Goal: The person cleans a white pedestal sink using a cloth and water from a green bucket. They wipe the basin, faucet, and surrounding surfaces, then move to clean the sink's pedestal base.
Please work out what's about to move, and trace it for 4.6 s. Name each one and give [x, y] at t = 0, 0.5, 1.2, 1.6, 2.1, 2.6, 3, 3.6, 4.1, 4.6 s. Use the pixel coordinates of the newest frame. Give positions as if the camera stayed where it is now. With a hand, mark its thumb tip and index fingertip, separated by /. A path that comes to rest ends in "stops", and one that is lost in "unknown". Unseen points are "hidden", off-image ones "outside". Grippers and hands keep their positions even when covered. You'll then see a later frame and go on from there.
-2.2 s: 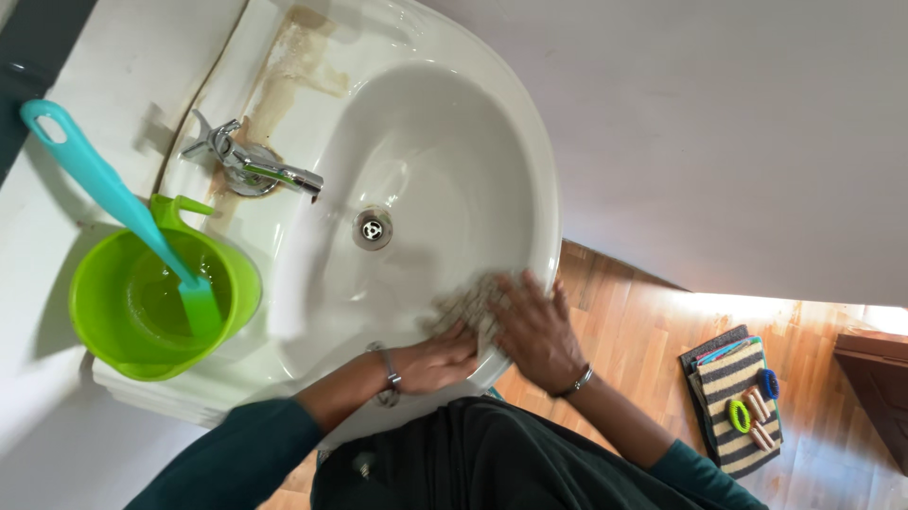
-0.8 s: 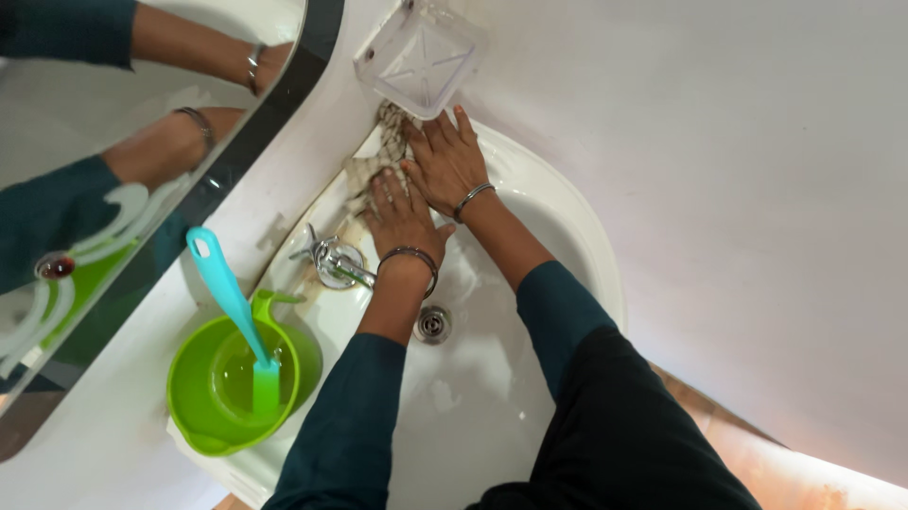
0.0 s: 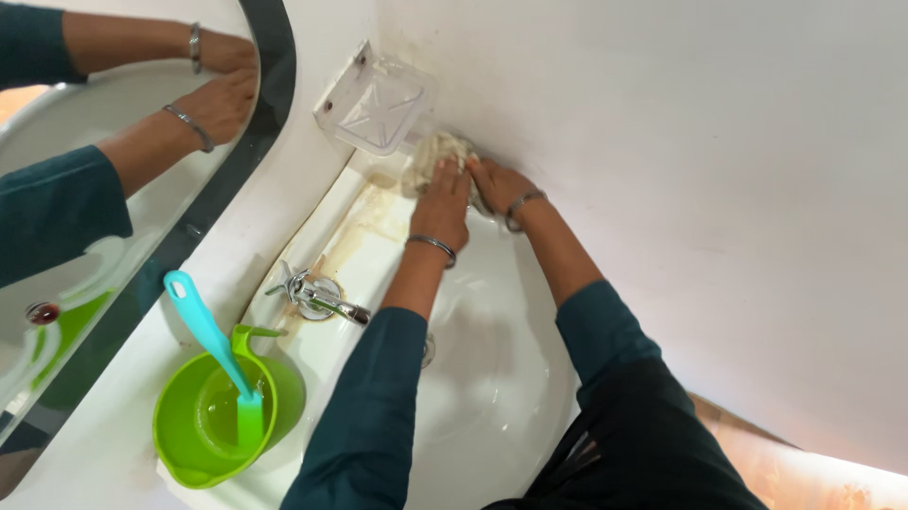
beige checked cloth: [440, 160] [541, 276] outside outside outside outside outside [319, 427] [336, 371] [328, 361]
left hand: [452, 217]/[463, 170] [520, 336]/[546, 302] outside outside outside outside outside [335, 487]/[322, 448] [349, 467]/[335, 429] [375, 456]/[337, 417]
right hand: [470, 162]/[477, 173] [557, 289]/[580, 276] outside outside outside outside outside [336, 467]/[332, 422] [335, 422]/[326, 398] [344, 405]/[317, 371]

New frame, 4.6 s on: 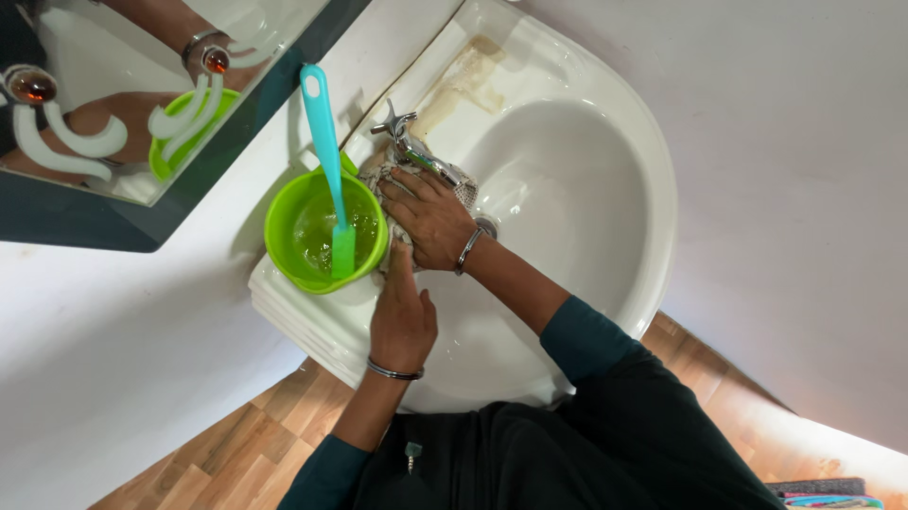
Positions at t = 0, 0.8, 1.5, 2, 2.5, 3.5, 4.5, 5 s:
beige checked cloth: [397, 191] [383, 180] [445, 154] [447, 97] [506, 94] [447, 153] [500, 138] [527, 155]
chrome cross-shaped tap handle: [393, 122] [393, 122] [393, 122] [393, 122] [393, 122] [393, 122] [376, 110] [391, 104]
left hand: [425, 294]/[399, 246] [435, 279]/[393, 229] [461, 232]/[463, 181] [479, 217]/[485, 165] [513, 254]/[522, 218] [478, 309]/[485, 283] [395, 110]/[391, 110] [405, 116]/[412, 97]
right hand: [401, 243]/[384, 200] [392, 216]/[378, 186] [458, 175]/[454, 141] [464, 86]/[464, 58] [547, 105]/[545, 82] [454, 162]/[464, 118] [525, 110]/[512, 108] [565, 125]/[547, 121]

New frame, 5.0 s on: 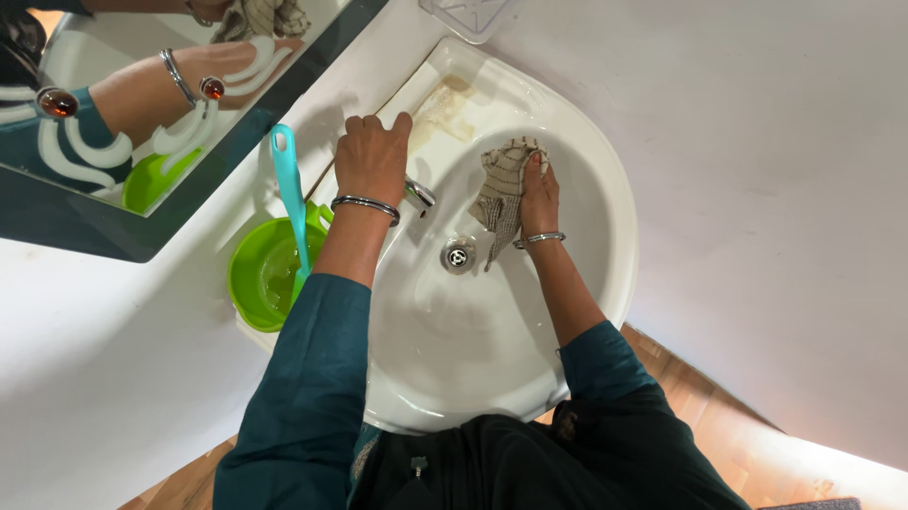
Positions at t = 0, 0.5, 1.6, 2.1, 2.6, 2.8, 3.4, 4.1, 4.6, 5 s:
beige checked cloth: [504, 184] [492, 183] [476, 215] [433, 316] [513, 195] [465, 251] [508, 191] [528, 333] [528, 281] [530, 251]
left hand: [386, 151]/[393, 133] [375, 151]/[369, 156] [422, 197]/[419, 162] [429, 223]/[432, 198] [423, 275]/[426, 254] [436, 300]/[439, 277] [428, 285]/[442, 262] [445, 312]/[454, 291] [498, 249]/[496, 245] [456, 241]/[479, 209]
right hand: [537, 157]/[521, 152] [519, 157]/[507, 151] [494, 214]/[490, 198] [408, 360]/[386, 321] [502, 237]/[486, 208] [453, 294]/[433, 261] [506, 222]/[490, 208] [527, 364]/[503, 359] [576, 262]/[549, 241] [598, 249]/[564, 224]

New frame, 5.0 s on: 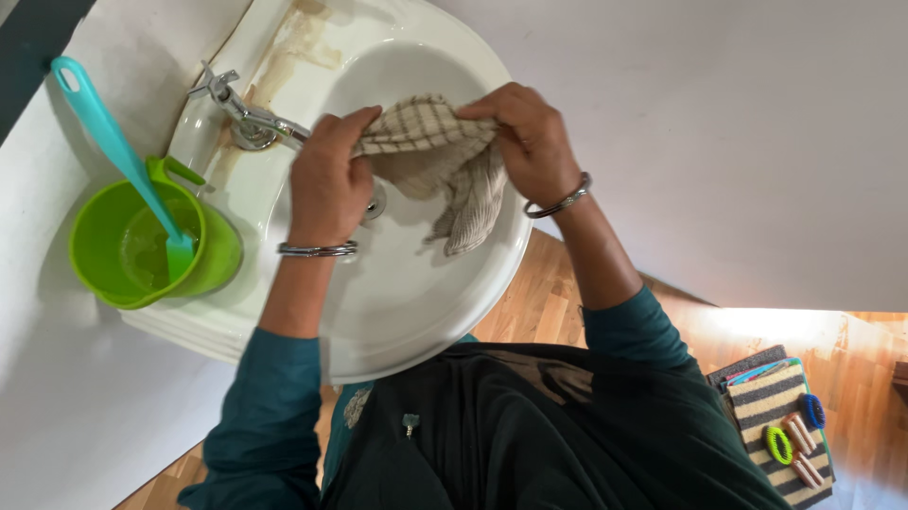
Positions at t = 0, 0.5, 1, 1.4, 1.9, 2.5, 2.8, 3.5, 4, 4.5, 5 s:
beige checked cloth: [437, 153] [420, 234] [396, 231] [391, 137] [419, 54] [483, 90] [496, 194] [507, 206] [460, 33] outside [309, 13]
left hand: [355, 161]/[371, 118] [405, 256]/[396, 229] [415, 281]/[408, 250] [406, 200]/[389, 167] [411, 125]/[404, 81] [470, 151]/[499, 100] [464, 247]/[509, 207] [523, 233]/[529, 195] [465, 31]/outside [369, 2]/outside [344, 80]/[311, 45]
right hand: [507, 134]/[464, 112] [437, 215]/[435, 185] [415, 268]/[402, 231] [401, 183]/[393, 147] [423, 104]/[410, 68] [488, 142]/[521, 94] [492, 241]/[535, 209] [530, 217]/[542, 197] [469, 12]/[476, 4] outside [298, 62]/[284, 56]

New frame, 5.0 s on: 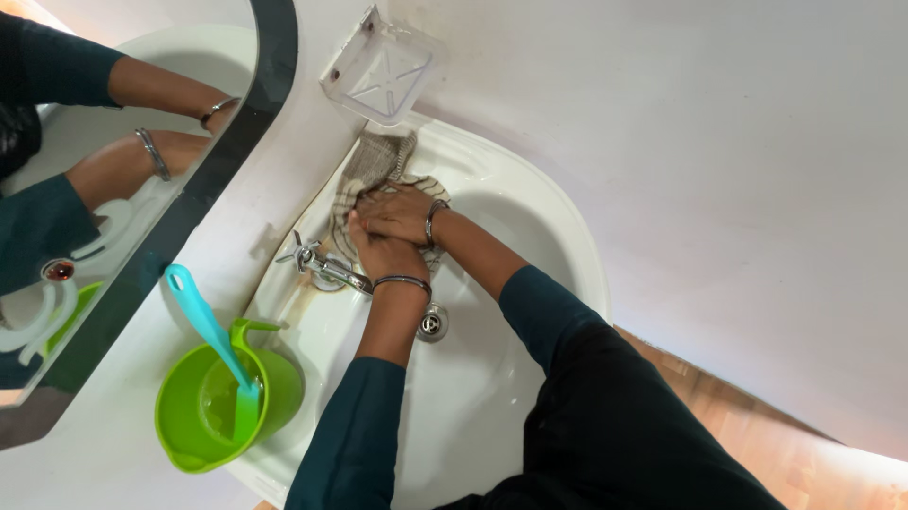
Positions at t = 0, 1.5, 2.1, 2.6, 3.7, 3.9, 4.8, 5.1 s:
beige checked cloth: [380, 184] [542, 488] outside outside outside [344, 461] [429, 246] [448, 290]
left hand: [409, 245]/[380, 215] outside outside outside outside outside/[353, 477] [416, 317]/[419, 284] [412, 324]/[426, 293]
right hand: [367, 228]/[356, 217] outside/[528, 489] outside outside outside [351, 506]/[354, 480] [450, 254]/[453, 226] [463, 337]/[470, 297]

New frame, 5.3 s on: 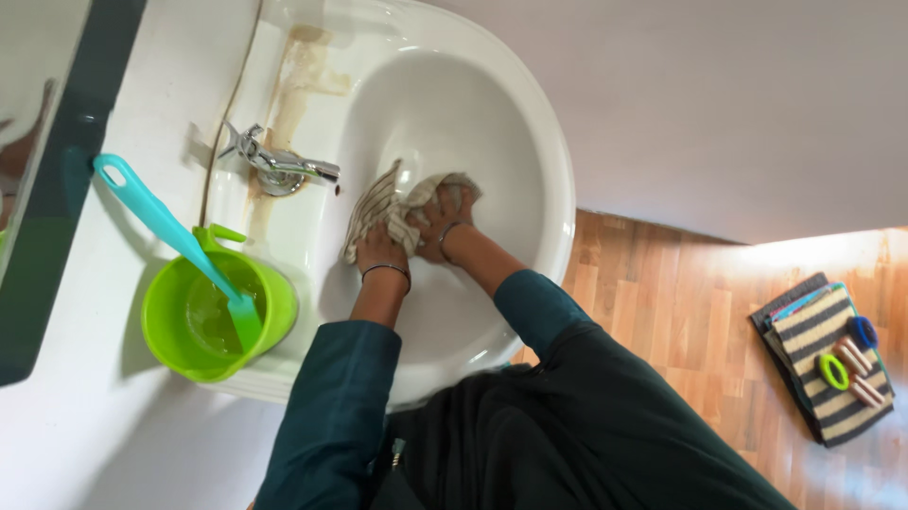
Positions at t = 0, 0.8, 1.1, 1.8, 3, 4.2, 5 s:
beige checked cloth: [403, 207] [491, 184] [446, 150] [417, 362] [260, 400] [453, 339] [498, 295]
left hand: [395, 269]/[392, 243] [514, 250]/[513, 226] [483, 207]/[464, 196] [404, 403]/[380, 403] [253, 413]/[204, 418] [489, 371]/[518, 348] [511, 355]/[532, 323]
right hand: [407, 250]/[408, 214] [501, 195]/[507, 154] [463, 166]/[454, 131] [417, 393]/[434, 383] [320, 418]/[283, 410] [497, 327]/[510, 297] [514, 306]/[523, 272]

